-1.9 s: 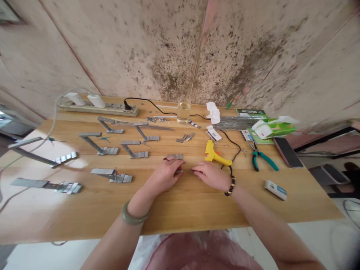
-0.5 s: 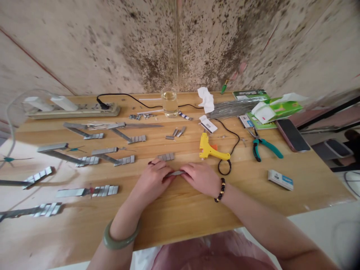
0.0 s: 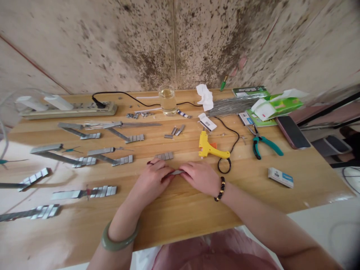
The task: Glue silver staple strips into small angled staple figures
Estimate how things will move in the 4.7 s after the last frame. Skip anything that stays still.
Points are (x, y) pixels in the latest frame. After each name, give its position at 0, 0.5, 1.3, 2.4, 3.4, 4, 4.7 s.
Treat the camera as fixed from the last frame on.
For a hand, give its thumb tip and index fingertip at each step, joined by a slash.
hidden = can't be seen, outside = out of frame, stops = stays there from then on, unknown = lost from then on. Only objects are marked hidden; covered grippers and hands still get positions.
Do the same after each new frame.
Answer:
long silver staple strip: (174, 173) (176, 173) (176, 172) (173, 174) (174, 174) (167, 177) (169, 176)
left hand: (173, 173)/(174, 173) (174, 173)/(176, 174) (171, 175)/(175, 174) (172, 175)/(175, 174) (172, 175)/(176, 175) (152, 159)/(158, 163) (171, 175)/(172, 176)
right hand: (181, 174)/(180, 172) (181, 175)/(179, 169) (181, 176)/(178, 169) (182, 175)/(180, 171) (182, 175)/(180, 172) (187, 167)/(180, 162) (215, 155)/(213, 144)

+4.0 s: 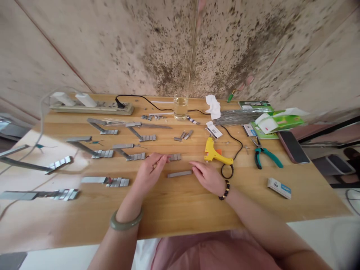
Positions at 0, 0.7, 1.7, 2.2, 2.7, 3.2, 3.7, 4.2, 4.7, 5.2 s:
yellow hot glue gun: (214, 154) (211, 152) (212, 159) (201, 171) stops
long silver staple strip: (176, 175) (177, 175) (165, 160) (169, 160) stops
left hand: (165, 157)/(169, 162) (178, 174)/(179, 175) (164, 157)/(165, 154) (172, 162)/(174, 158) (173, 163)/(176, 157) (173, 163)/(175, 158) stops
right hand: (194, 168)/(187, 163) (219, 160)/(218, 149) (208, 166)/(208, 164) (202, 180)/(200, 175) (202, 180)/(202, 176) (201, 180)/(204, 179) stops

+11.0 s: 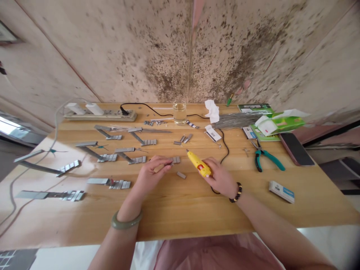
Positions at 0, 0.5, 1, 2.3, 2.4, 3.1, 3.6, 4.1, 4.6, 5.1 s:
yellow hot glue gun: (199, 165) (202, 166) (207, 161) (212, 161) stops
long silver staple strip: (168, 164) (165, 165) (166, 166) (178, 178) stops
short silver staple strip: (182, 175) (182, 175) (182, 175) (187, 178) stops
left hand: (171, 166)/(173, 162) (170, 164)/(173, 162) (170, 166)/(174, 163) (181, 177)/(182, 178) (182, 177)/(183, 178) (182, 177)/(183, 178) (181, 177)/(183, 177) (182, 178)/(183, 178) (180, 178)/(183, 175) (178, 179)/(182, 175)
right hand: (202, 172)/(200, 165) (205, 173)/(201, 161) (213, 167)/(204, 158) (191, 181)/(192, 180) (191, 181)/(192, 180) (190, 181)/(192, 180) (190, 179)/(192, 181) (190, 180)/(191, 180) stops

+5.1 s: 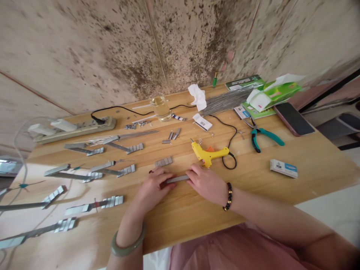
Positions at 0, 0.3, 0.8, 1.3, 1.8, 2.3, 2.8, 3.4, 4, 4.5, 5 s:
right hand: (188, 182)/(188, 178) (188, 181)/(189, 179) (188, 178)/(188, 179) (189, 179)/(188, 179) (187, 182)/(186, 177) (185, 185)/(182, 169) (185, 185)/(184, 168) (187, 183)/(185, 172) (188, 179)/(188, 178) stops

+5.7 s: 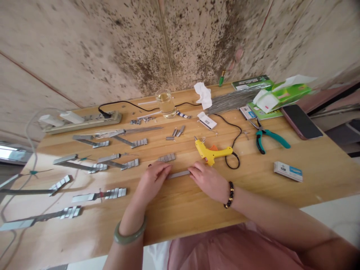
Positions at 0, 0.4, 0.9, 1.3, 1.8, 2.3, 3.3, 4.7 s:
left hand: (170, 168)/(173, 169) (167, 167)/(167, 168) (169, 168)/(172, 169) (177, 175)/(178, 174) (175, 174)/(175, 174) (173, 173)/(174, 173) (177, 178)/(178, 177) (166, 166)/(167, 175)

